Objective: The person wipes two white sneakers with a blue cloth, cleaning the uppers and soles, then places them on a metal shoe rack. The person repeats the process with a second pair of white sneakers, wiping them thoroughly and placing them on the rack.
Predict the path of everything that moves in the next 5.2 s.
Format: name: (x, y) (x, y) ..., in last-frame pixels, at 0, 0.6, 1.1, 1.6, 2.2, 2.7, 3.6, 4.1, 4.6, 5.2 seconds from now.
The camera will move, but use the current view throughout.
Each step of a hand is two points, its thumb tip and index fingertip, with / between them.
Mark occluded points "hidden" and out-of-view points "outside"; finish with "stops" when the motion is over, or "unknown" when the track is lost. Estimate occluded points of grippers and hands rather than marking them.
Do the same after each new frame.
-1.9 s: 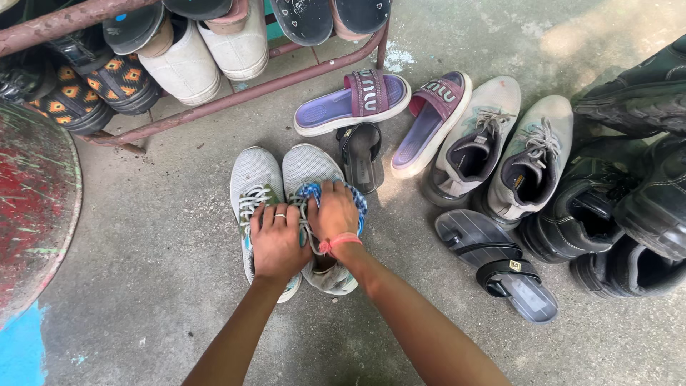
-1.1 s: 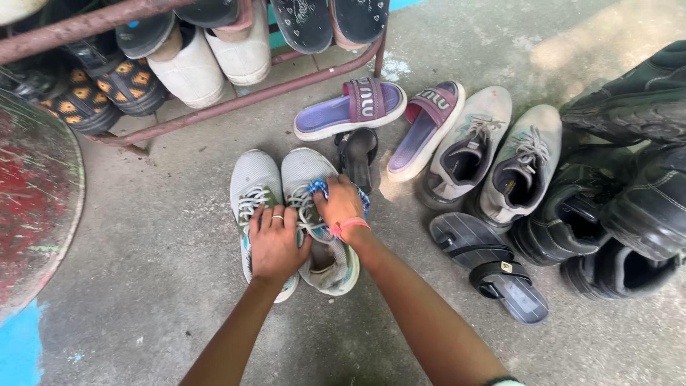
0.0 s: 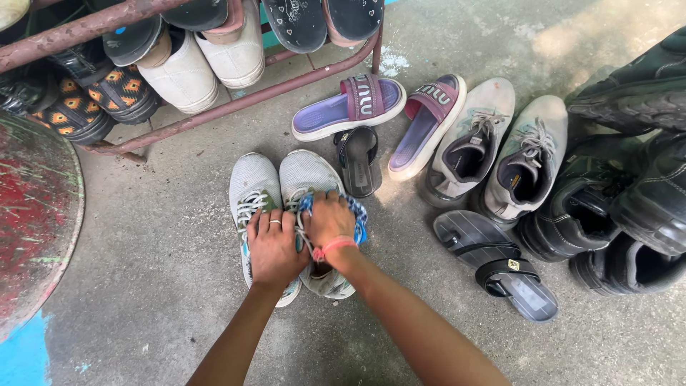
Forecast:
blue checkered cloth: (332, 210) (337, 213) (333, 206) (353, 217) (322, 234) (326, 224) (317, 228) (323, 195) (319, 233) (318, 243)
left hand: (303, 240)/(290, 217) (304, 241)/(293, 220) (303, 240)/(289, 218) (301, 236)/(286, 215) (278, 242)/(283, 215) (281, 245)/(285, 212) (275, 240)/(280, 210) (278, 242)/(281, 213) (283, 240)/(281, 212) (287, 240)/(282, 210)
right hand: (305, 214)/(320, 201) (310, 218)/(323, 206) (308, 210)/(321, 202) (344, 185)/(346, 200) (314, 242)/(303, 223) (316, 228)/(313, 218) (302, 237)/(296, 222) (314, 205)/(309, 182) (306, 238)/(308, 221) (301, 248)/(310, 231)

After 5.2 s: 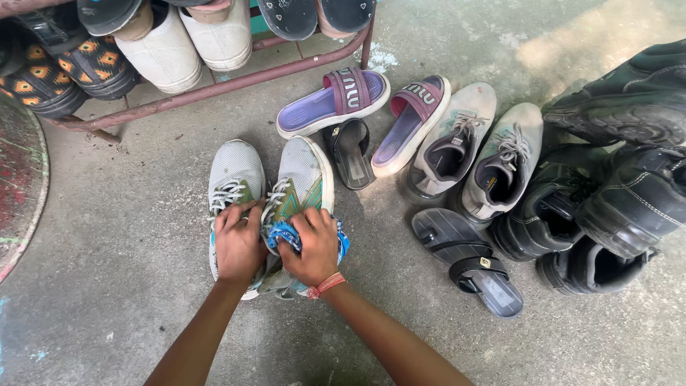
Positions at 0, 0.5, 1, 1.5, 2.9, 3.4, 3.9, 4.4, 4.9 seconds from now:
white sneaker with green and teal sides: (303, 214) (300, 220) (303, 214) (299, 212) (302, 218) (300, 218) (308, 222) (285, 226) (267, 253)
blue checkered cloth: (298, 236) (300, 198) (291, 228) (288, 242) (292, 232) (293, 228) (293, 215) (264, 188) (263, 183)
left hand: (266, 232)/(262, 201) (255, 231)/(261, 200) (264, 228)/(262, 199) (259, 230)/(260, 202) (267, 240)/(263, 207) (282, 261)/(272, 263) (296, 267)/(283, 255) (243, 192)/(253, 211) (225, 182)/(233, 202)
right hand: (281, 240)/(290, 224) (283, 206)/(292, 188) (272, 238)/(284, 220) (269, 251)/(279, 232) (269, 248)/(277, 229) (275, 234)/(286, 221) (287, 196)/(304, 192) (249, 194)/(290, 174) (248, 191)/(260, 210)

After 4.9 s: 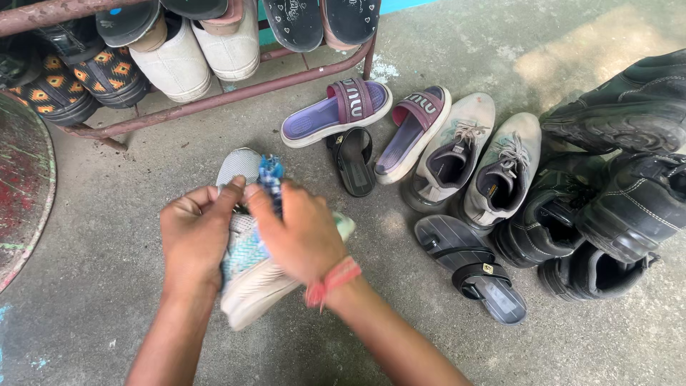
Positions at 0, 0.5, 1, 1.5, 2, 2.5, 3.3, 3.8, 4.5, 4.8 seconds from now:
white sneaker with green and teal sides: (273, 257) (276, 251) (289, 243) (273, 250) (281, 251) (270, 253) (290, 258) (307, 248) (308, 261) (306, 260)
blue checkered cloth: (271, 188) (261, 199) (252, 191) (285, 205) (268, 197) (302, 199) (321, 184) (299, 218) (289, 182) (291, 182)
left hand: (233, 188)/(241, 207) (237, 175)/(245, 194) (241, 191)/(245, 195) (236, 181)/(240, 197) (245, 179)/(248, 199) (244, 181)/(246, 194) (280, 218)/(284, 231) (331, 284)/(325, 286) (317, 256)/(288, 207) (295, 289)/(293, 211)
right hand: (257, 196)/(268, 214) (254, 187)/(269, 207) (234, 209)/(262, 213) (275, 187)/(279, 209) (256, 190)/(266, 205) (294, 192)/(299, 205) (318, 196)/(323, 193) (304, 233)/(310, 215) (295, 199)/(298, 186) (298, 203)/(297, 180)

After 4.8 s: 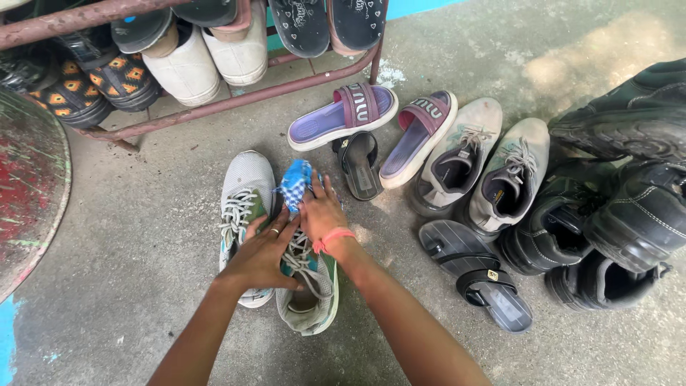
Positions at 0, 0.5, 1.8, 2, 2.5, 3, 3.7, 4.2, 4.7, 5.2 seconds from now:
white sneaker with green and teal sides: (308, 263) (309, 264) (305, 263) (303, 257) (304, 254) (306, 254) (302, 251) (307, 251) stops
blue checkered cloth: (295, 186) (301, 181) (290, 204) (306, 185) (286, 196) (297, 182) (315, 196) (275, 195) (321, 200) (269, 200)
left hand: (296, 291)/(296, 215) (302, 276)/(294, 221) (298, 265)/(292, 229) (291, 264)/(285, 225) (296, 266)/(284, 222) (300, 267)/(289, 222) (295, 266)/(284, 222) (299, 264)/(284, 228) (302, 263)/(275, 226) (289, 253)/(281, 226)
right hand: (301, 207)/(301, 185) (299, 197)/(302, 182) (299, 219)/(305, 215) (315, 195)/(316, 182) (292, 216)/(293, 199) (315, 204)/(314, 183) (313, 227)/(318, 222) (298, 216)/(282, 193) (316, 216)/(322, 217) (284, 226)/(270, 225)

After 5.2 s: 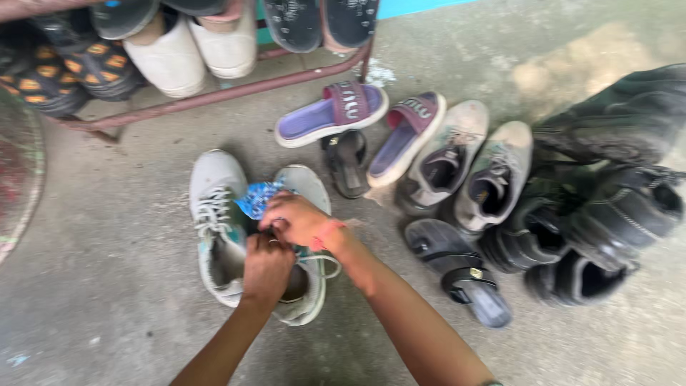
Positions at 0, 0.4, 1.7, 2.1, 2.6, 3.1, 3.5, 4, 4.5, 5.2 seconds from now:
white sneaker with green and teal sides: (300, 247) (311, 245) (316, 252) (321, 253) (321, 254) (310, 246) (291, 214) (304, 214) (344, 174) (307, 181)
blue checkered cloth: (260, 199) (288, 188) (307, 173) (271, 236) (279, 230) (329, 164) (318, 165) (333, 179) (395, 75) (292, 141)
left hand: (281, 252)/(274, 225) (290, 260)/(281, 229) (296, 261)/(300, 240) (302, 264)/(306, 247) (302, 266)/(308, 245) (284, 262)/(285, 227) (318, 241)/(308, 200) (302, 242)/(312, 237) (337, 170)/(330, 151) (260, 117)/(297, 124)
right hand: (277, 225)/(262, 224) (292, 203)/(281, 188) (319, 187)/(306, 173) (287, 237)/(273, 237) (295, 227)/(284, 229) (333, 179)/(328, 164) (330, 163)/(327, 156) (342, 170)/(337, 165) (403, 84)/(412, 57) (298, 171)/(306, 149)

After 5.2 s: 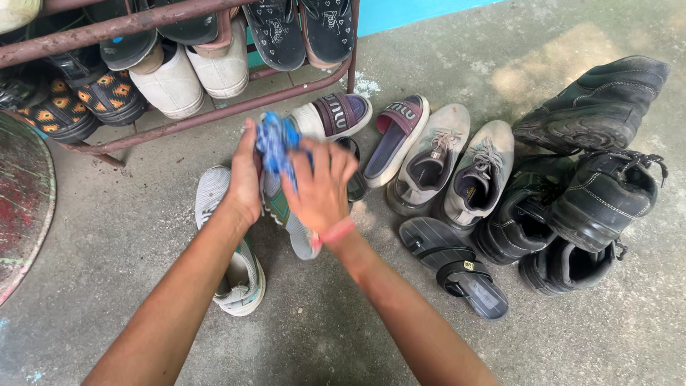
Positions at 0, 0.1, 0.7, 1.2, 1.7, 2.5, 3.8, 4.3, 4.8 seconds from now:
white sneaker with green and teal sides: (295, 184) (293, 187) (306, 189) (290, 189) (278, 191) (281, 195) (298, 207) (295, 182) (257, 207)
blue checkered cloth: (278, 146) (282, 130) (283, 154) (273, 158) (267, 170) (253, 121) hidden hidden (268, 170)
left hand: (249, 127)/(283, 132) (255, 128)/(285, 131) (249, 135)/(279, 142) (243, 139)/(268, 148) (236, 141)/(265, 159) (246, 152)/(274, 163) (283, 166)/(298, 176) (288, 186)/(294, 183) (220, 186)/(229, 195)
right hand: (285, 174)/(291, 153) (280, 150)/(291, 122) (289, 192)/(285, 170) (282, 194)/(278, 171) (278, 199)/(274, 178) (264, 164)/(265, 136) (286, 153)/(309, 142) (296, 161)/(320, 149) (270, 173)/(288, 164)

